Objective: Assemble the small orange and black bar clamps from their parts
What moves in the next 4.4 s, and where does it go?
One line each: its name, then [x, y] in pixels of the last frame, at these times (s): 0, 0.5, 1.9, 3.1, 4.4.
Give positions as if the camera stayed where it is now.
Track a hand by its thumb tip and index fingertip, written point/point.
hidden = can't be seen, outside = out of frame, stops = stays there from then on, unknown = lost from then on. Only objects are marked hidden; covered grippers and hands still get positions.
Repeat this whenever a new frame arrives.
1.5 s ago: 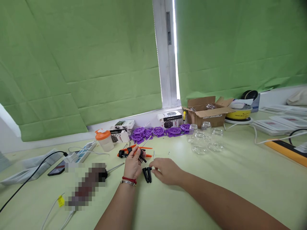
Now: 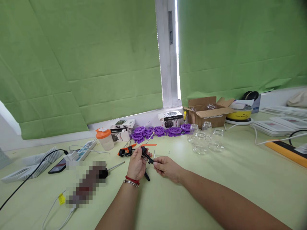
black plastic clamp handle: [152, 161] [153, 162] [154, 161] [157, 157] [159, 167]
left hand: [142, 147]/[144, 149] [142, 148]/[143, 146] [145, 149]/[147, 148] [154, 153]/[146, 144] [158, 159]/[148, 145]
right hand: [153, 164]/[155, 167] [153, 165]/[155, 169] [154, 164]/[157, 169] [156, 158]/[160, 164] [156, 164]/[157, 168]

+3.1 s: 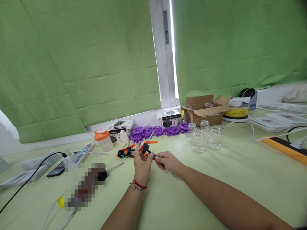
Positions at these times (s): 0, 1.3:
black plastic clamp handle: [155, 157] [157, 167]
left hand: [152, 153]/[144, 145] [156, 159]/[145, 145]
right hand: [155, 158]/[158, 164] [154, 164]/[155, 168]

